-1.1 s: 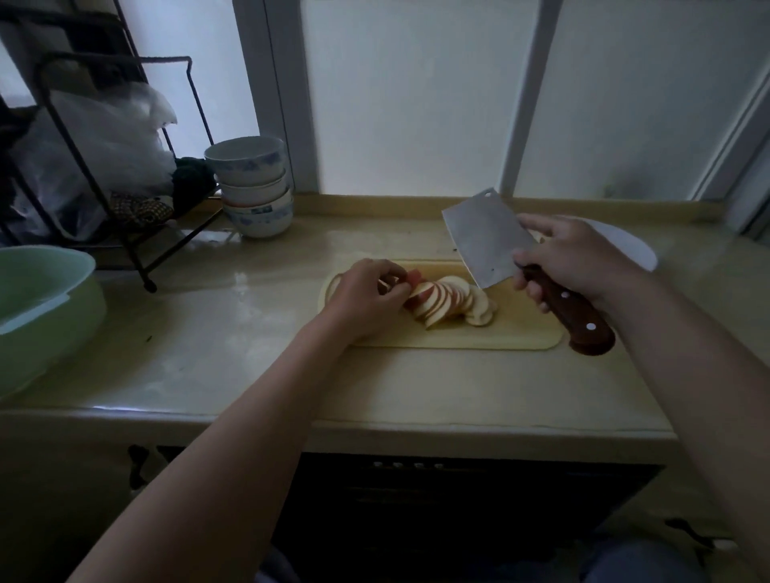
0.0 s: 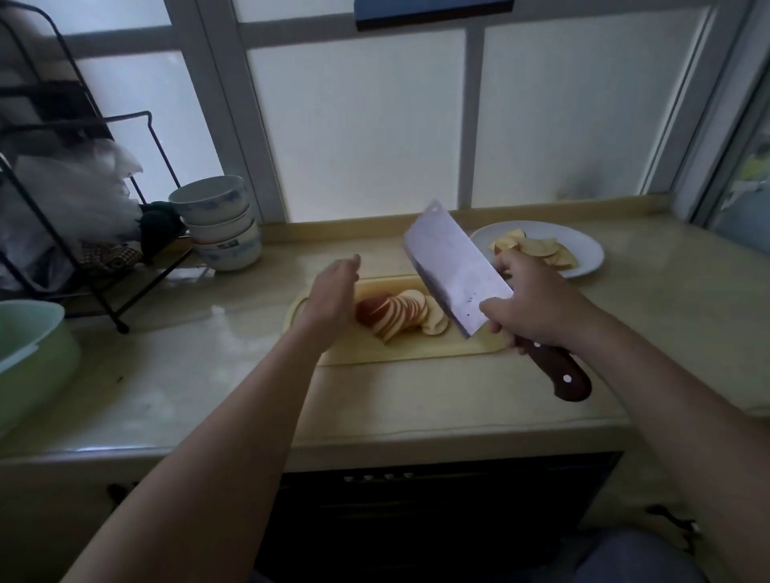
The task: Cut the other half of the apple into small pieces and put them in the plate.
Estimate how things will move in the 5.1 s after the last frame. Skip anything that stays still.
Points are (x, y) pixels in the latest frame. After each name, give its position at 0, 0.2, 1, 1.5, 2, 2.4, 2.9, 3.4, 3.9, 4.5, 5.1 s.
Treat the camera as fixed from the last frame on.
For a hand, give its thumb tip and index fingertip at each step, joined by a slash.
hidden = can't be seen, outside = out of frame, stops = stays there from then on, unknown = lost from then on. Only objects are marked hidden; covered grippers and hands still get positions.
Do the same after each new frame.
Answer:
cleaver with brown wooden handle: (478, 288) (426, 285) (447, 320) (478, 322) (515, 326) (493, 345) (444, 342) (466, 315) (561, 255) (590, 249) (611, 247)
bunch of thin apple slices: (403, 313) (403, 313) (403, 307) (400, 310) (411, 313) (423, 314) (425, 298) (443, 270) (548, 214) (560, 218) (579, 217)
left hand: (354, 259)/(362, 264) (284, 231)/(309, 242) (404, 301)/(403, 303) (374, 263)/(376, 268) (397, 295)/(388, 277) (420, 294)/(405, 279) (445, 295)/(423, 279) (464, 267)/(442, 253) (566, 221)/(539, 205) (583, 223)/(554, 224) (594, 214)/(561, 214)
right hand: (490, 299)/(484, 277) (465, 301)/(463, 295) (488, 318)/(489, 324) (528, 328)/(532, 332) (525, 335)/(516, 334) (497, 356)/(490, 355) (447, 346)/(444, 338) (462, 313)/(464, 311) (557, 257)/(562, 253) (593, 254)/(594, 250) (613, 255)/(610, 249)

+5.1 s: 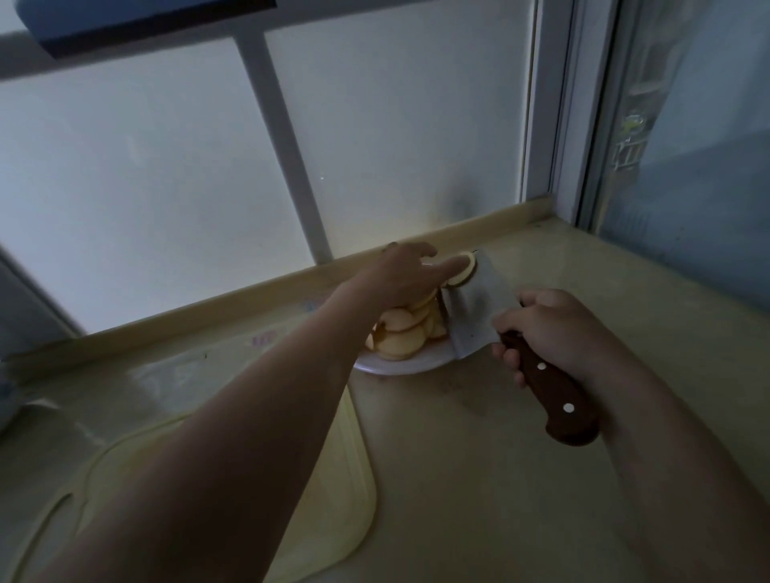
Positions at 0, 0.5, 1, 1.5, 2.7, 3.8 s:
cleaver with brown wooden handle: (488, 315) (494, 311) (503, 304) (499, 303) (307, 431) (331, 474)
bunch of thin apple slices: (445, 272) (447, 264) (447, 267) (421, 278) (371, 324) (371, 324)
left hand: (465, 259)/(433, 254) (465, 255)/(452, 259) (451, 267)/(450, 264) (418, 273)/(419, 263) (133, 377)/(167, 361) (109, 456)/(132, 437)
right hand: (493, 325)/(487, 319) (498, 321)/(490, 319) (507, 313)/(496, 309) (504, 314)/(491, 305) (332, 437)/(320, 439) (339, 464)/(377, 479)

